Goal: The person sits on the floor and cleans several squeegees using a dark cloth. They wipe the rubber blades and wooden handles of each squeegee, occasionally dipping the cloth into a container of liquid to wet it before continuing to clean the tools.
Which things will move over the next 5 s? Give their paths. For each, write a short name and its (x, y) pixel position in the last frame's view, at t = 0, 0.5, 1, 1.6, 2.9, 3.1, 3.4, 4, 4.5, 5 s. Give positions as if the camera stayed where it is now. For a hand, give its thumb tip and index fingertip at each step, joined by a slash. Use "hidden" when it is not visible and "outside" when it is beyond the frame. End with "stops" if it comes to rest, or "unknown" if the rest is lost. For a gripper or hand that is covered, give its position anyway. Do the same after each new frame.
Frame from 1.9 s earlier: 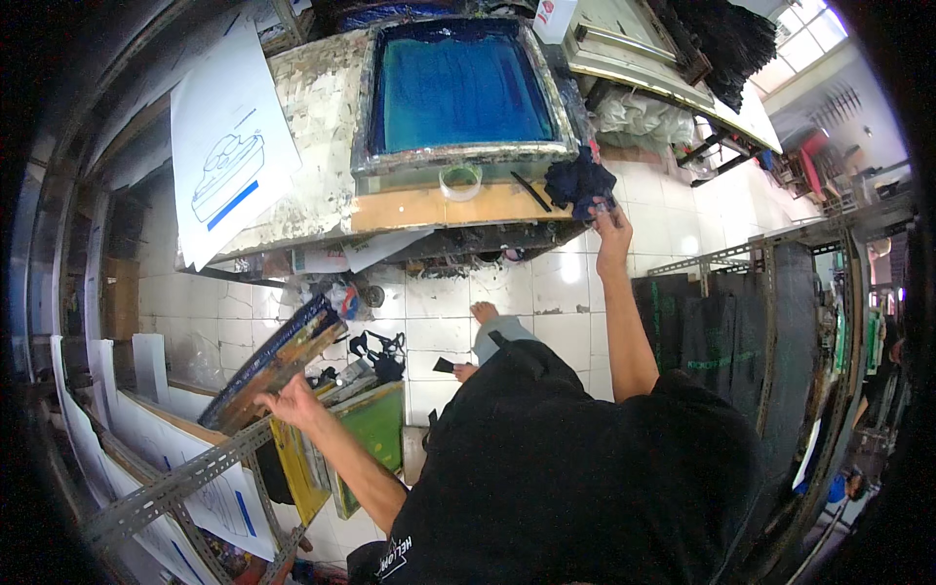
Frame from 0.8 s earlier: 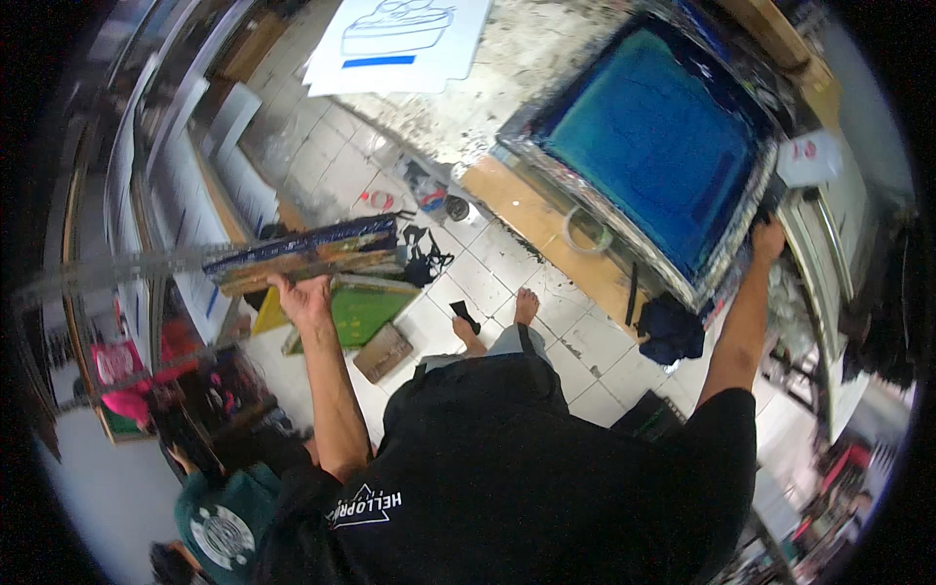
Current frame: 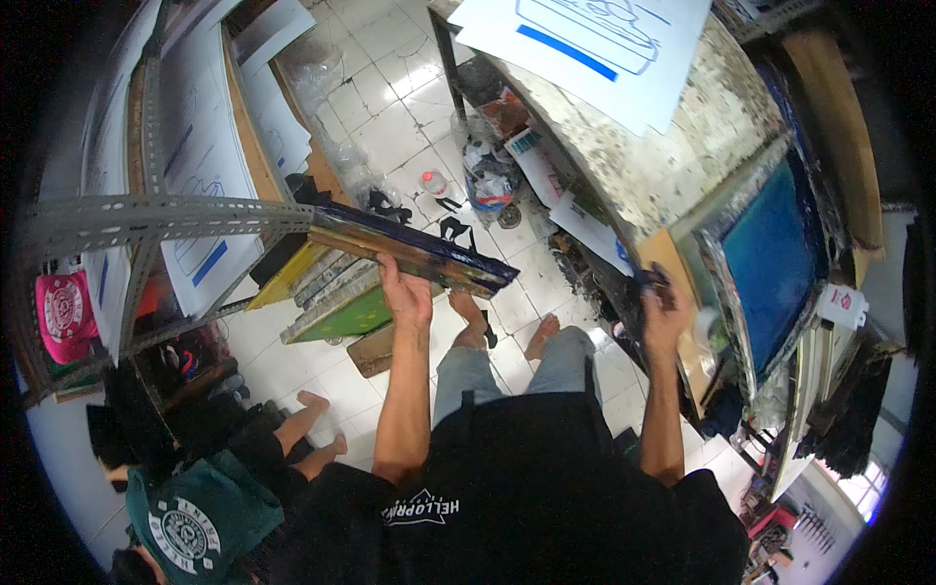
wooden squeegee: (409, 252) (410, 261) (427, 274) (425, 264) (405, 290) (407, 291) (438, 296) (477, 307) (494, 310) (524, 285)
small dark rag: (651, 281) (458, 130) hidden hidden hidden hidden hidden (575, 358) (572, 368) (621, 399)
clear plastic trash bag: (490, 178) (482, 173) (500, 175) (482, 229) (474, 237) (472, 250) (510, 280) (556, 322) stops
left hand: (381, 254)/(388, 236) (404, 267)/(403, 260) (425, 274)/(428, 276) (419, 268)/(424, 264) (393, 287)/(397, 282) (393, 290)/(398, 280) (424, 292)/(427, 281) (464, 303)/(468, 290) (482, 307)/(484, 293) (508, 268)/(523, 256)
right hand: (645, 292)/(654, 270) (463, 132)/(462, 124) (493, 188)/(496, 185) (487, 239)/(492, 241) (480, 234)/(484, 245) (508, 258)/(508, 267) (545, 293)/(537, 300) (582, 357)/(573, 355) (578, 365)/(574, 366) (621, 397)/(632, 395)

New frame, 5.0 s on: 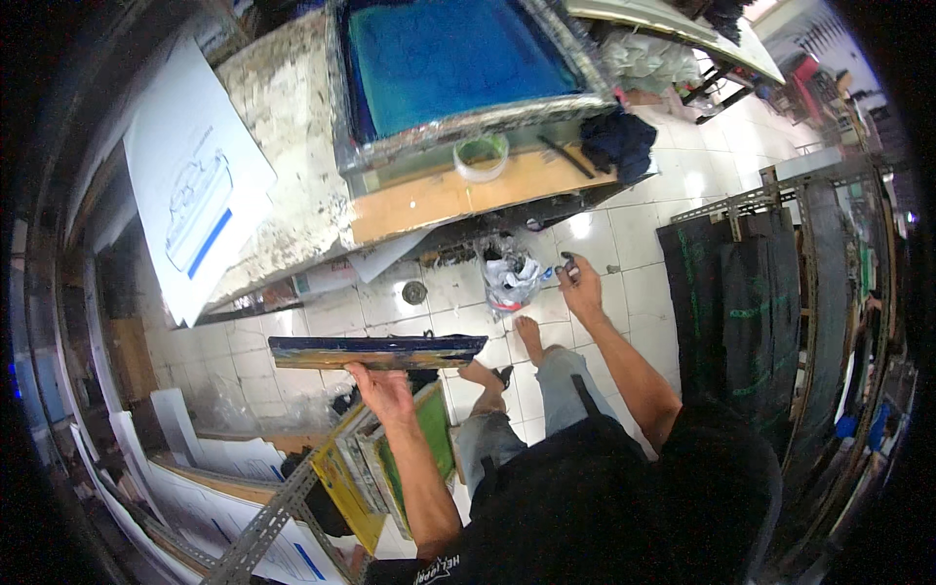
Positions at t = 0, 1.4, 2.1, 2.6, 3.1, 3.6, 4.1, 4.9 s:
wooden squeegee: (377, 351) (411, 236) (400, 272) (406, 252) (420, 232) (412, 245) (421, 249) (420, 257)
small dark rag: (567, 265) (617, 98) (278, 152) (344, 157) (355, 117) (416, 177) (463, 202) (534, 226)
left hand: (349, 365)/(353, 342) (362, 253)/(362, 234) (390, 266)/(381, 250) (389, 255)/(387, 240) (398, 229)/(398, 216) (370, 244)/(372, 230) (368, 253)/(374, 243) (366, 260)/(373, 258)
right hand: (564, 265)/(569, 250) (625, 88)/(616, 68) (303, 181)/(270, 152) (356, 157)/(341, 135) (334, 133)/(359, 132) (405, 198)/(417, 178) (456, 219)/(458, 210) (525, 241)/(528, 222)

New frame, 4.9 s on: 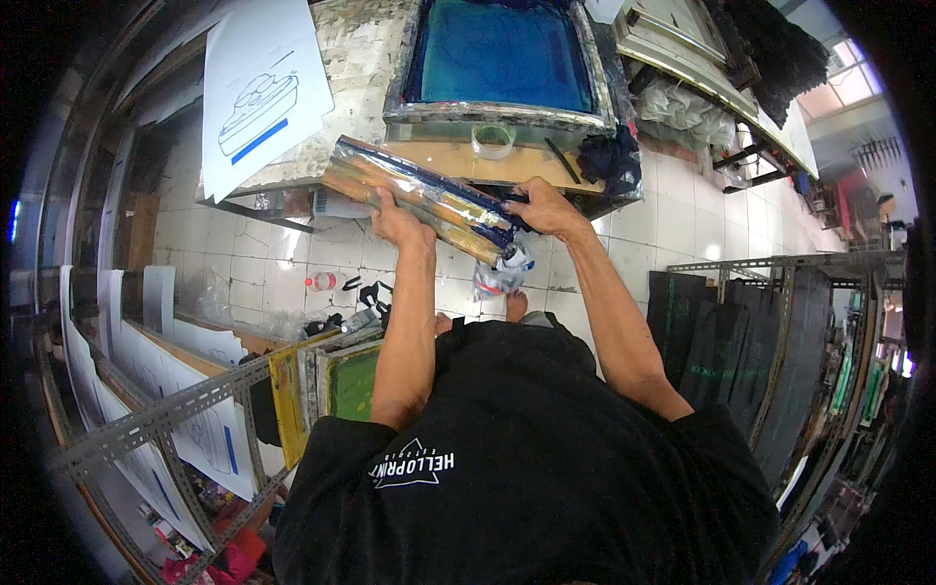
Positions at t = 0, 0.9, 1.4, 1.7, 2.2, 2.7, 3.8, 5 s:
wooden squeegee: (421, 199) (419, 213) (401, 227) (406, 230) (420, 237) (415, 240) (401, 348) (401, 321)
small dark rag: (516, 202) (507, 195) (532, 191) (490, 182) (429, 125) (413, 188) (513, 238) hidden
left hand: (380, 185)/(386, 189) (375, 209)/(389, 196) (381, 203)/(395, 196) (411, 197)/(418, 200) (439, 199)/(461, 197) (415, 201)/(438, 200) (396, 325)/(406, 322) (382, 307)/(399, 298)
right hand: (504, 209)/(514, 199) (497, 197)/(502, 200) (522, 186)/(521, 178) (484, 176)/(482, 172) (431, 131)/(430, 119) (411, 198)/(407, 190) (511, 244)/(514, 231) (595, 156)/(605, 150)

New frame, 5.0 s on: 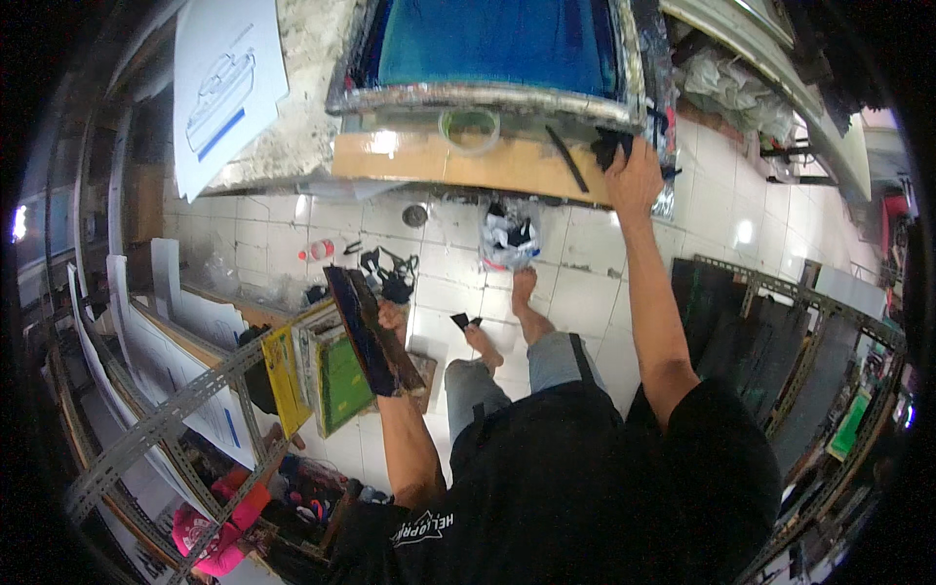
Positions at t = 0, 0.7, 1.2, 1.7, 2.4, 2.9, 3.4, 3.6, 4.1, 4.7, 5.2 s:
wooden squeegee: (371, 332) (389, 326) (412, 284) (434, 247) (434, 248) (443, 242) (451, 244) (449, 244) (451, 249) (443, 268) (444, 273)
dark utility knife: hidden hidden hidden (539, 172) (539, 172) (539, 144) (527, 238) (541, 232) (526, 185) (469, 280) (460, 285)
left hand: (352, 315)/(369, 307) (383, 312)/(394, 309) (402, 271)/(416, 266) (408, 240)/(417, 229) (407, 244)/(416, 232) (422, 242)/(426, 236) (429, 241)/(431, 235) (426, 243)/(428, 237) (421, 245)/(430, 234) (435, 255)/(450, 246) (443, 256)/(453, 250)
right hand: (620, 149)/(634, 141) (637, 132)/(659, 117) unknown

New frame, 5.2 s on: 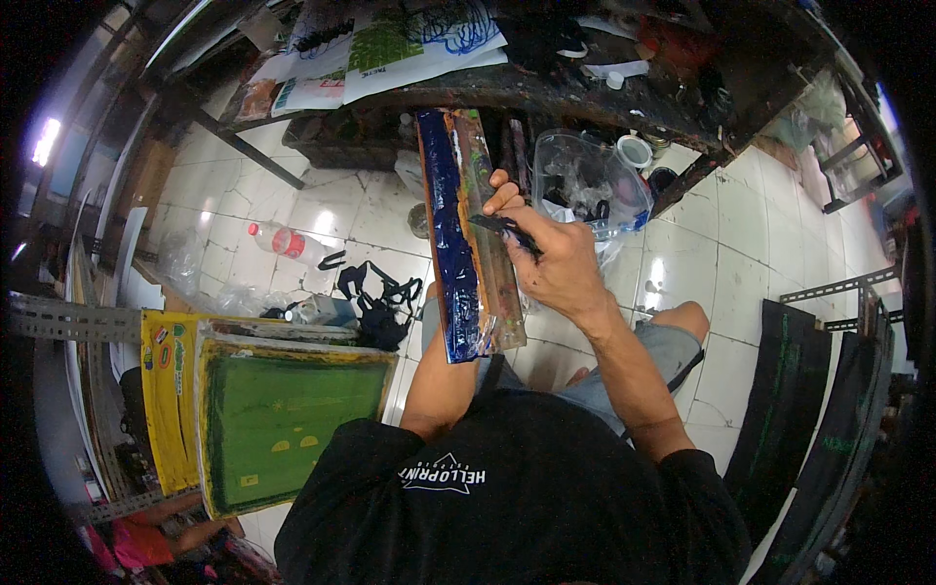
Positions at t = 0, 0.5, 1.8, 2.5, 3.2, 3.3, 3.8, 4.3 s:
wooden squeegee: (468, 234) (472, 236) (458, 237) (439, 231) (424, 217) (421, 217) (421, 209) (438, 166)
dark utility knife: (507, 230) (509, 265) (639, 144) (646, 107) stops
blue ink-stained clear tape: (448, 234) (451, 237) (439, 238) (427, 238) (496, 283) (511, 284) (561, 239) (585, 215)
left hand: (471, 191)/(492, 185) (481, 187)/(496, 184) (464, 191)/(478, 189) (419, 198)/(448, 180) (400, 191)/(424, 180) (387, 189)/(411, 181) (362, 206)/(372, 180) (415, 168)/(413, 173)
right hand: (514, 238)/(509, 217) (513, 272)/(509, 261) (638, 155)/(630, 132) (514, 257)/(512, 241) (529, 276)/(521, 268) (538, 273)/(529, 266) (575, 245)/(571, 237) (592, 200)/(588, 195)

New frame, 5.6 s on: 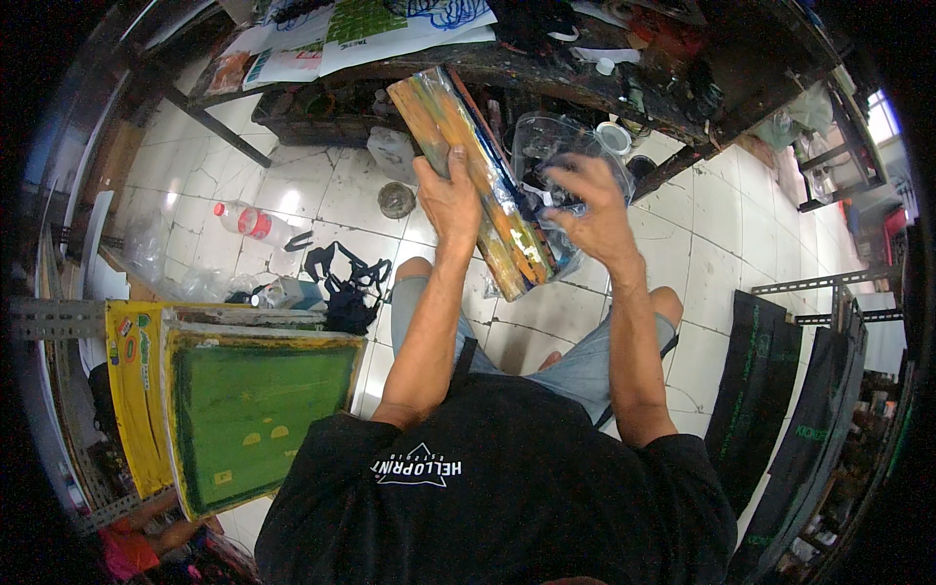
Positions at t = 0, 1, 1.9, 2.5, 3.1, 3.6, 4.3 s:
wooden squeegee: (475, 178) (467, 146) (411, 154) (416, 149) (496, 148) (490, 138) (348, 155)
blue ink-stained clear tape: (553, 197) (532, 141) (645, 112) (616, 168) (562, 204) (547, 176) (553, 214)
left hand: (457, 147)/(444, 160) (464, 117)/(442, 126) (383, 173)/(364, 147) (386, 149)/(386, 139) (475, 146)/(479, 131) (481, 131)/(495, 129) (315, 130)/(342, 116)
right hand: (558, 208)/(559, 168) (554, 128)/(561, 115) (729, 104)/(730, 102) (669, 137)/(674, 86) (573, 172)/(580, 124) (577, 148)/(575, 125) (587, 192)/(576, 171)

